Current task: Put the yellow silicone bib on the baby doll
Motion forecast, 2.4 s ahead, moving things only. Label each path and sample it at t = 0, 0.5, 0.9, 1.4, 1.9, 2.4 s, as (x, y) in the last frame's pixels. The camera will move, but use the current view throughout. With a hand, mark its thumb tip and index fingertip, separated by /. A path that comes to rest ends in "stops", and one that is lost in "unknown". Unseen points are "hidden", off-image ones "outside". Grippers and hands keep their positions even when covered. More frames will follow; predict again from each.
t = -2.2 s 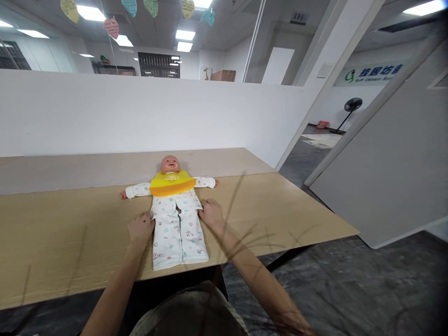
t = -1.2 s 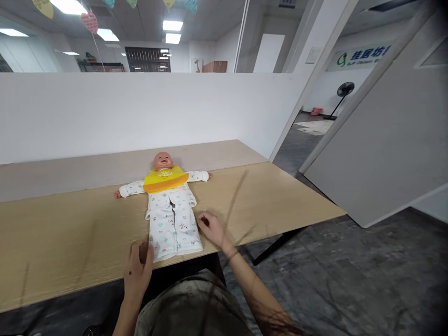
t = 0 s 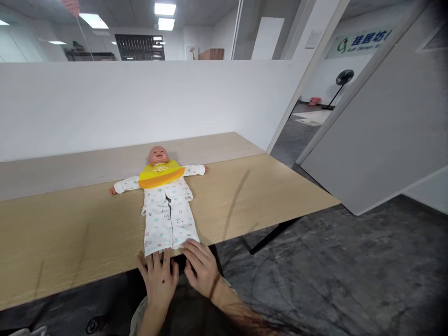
left hand: (168, 260)/(168, 248) (168, 262)/(170, 249) (169, 258)/(170, 247) (172, 258)/(178, 244) (175, 263)/(180, 247) (156, 269)/(161, 262)
right hand: (191, 263)/(180, 254) (184, 274)/(176, 246) (186, 263)/(176, 238) (189, 260)/(178, 241) (188, 263)/(181, 243) (199, 267)/(189, 259)

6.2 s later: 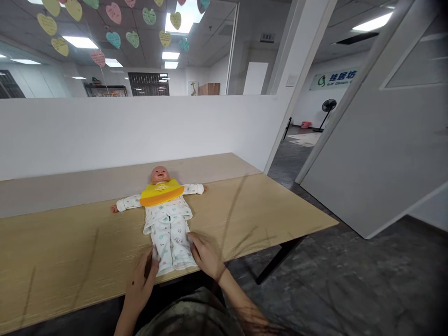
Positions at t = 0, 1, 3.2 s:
left hand: (154, 263)/(152, 248) (154, 275)/(151, 265) unknown
right hand: (194, 246)/(186, 236) (199, 257)/(193, 256) (188, 200)/(188, 193)

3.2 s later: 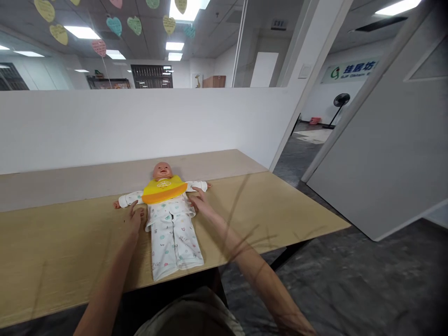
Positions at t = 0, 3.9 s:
right hand: (191, 196)/(192, 189) (173, 170)/(172, 174)

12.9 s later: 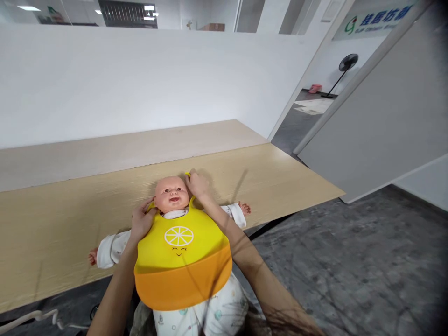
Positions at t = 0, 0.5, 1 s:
left hand: (157, 207)/(156, 198) (147, 205)/(142, 195) (160, 214)/(160, 205)

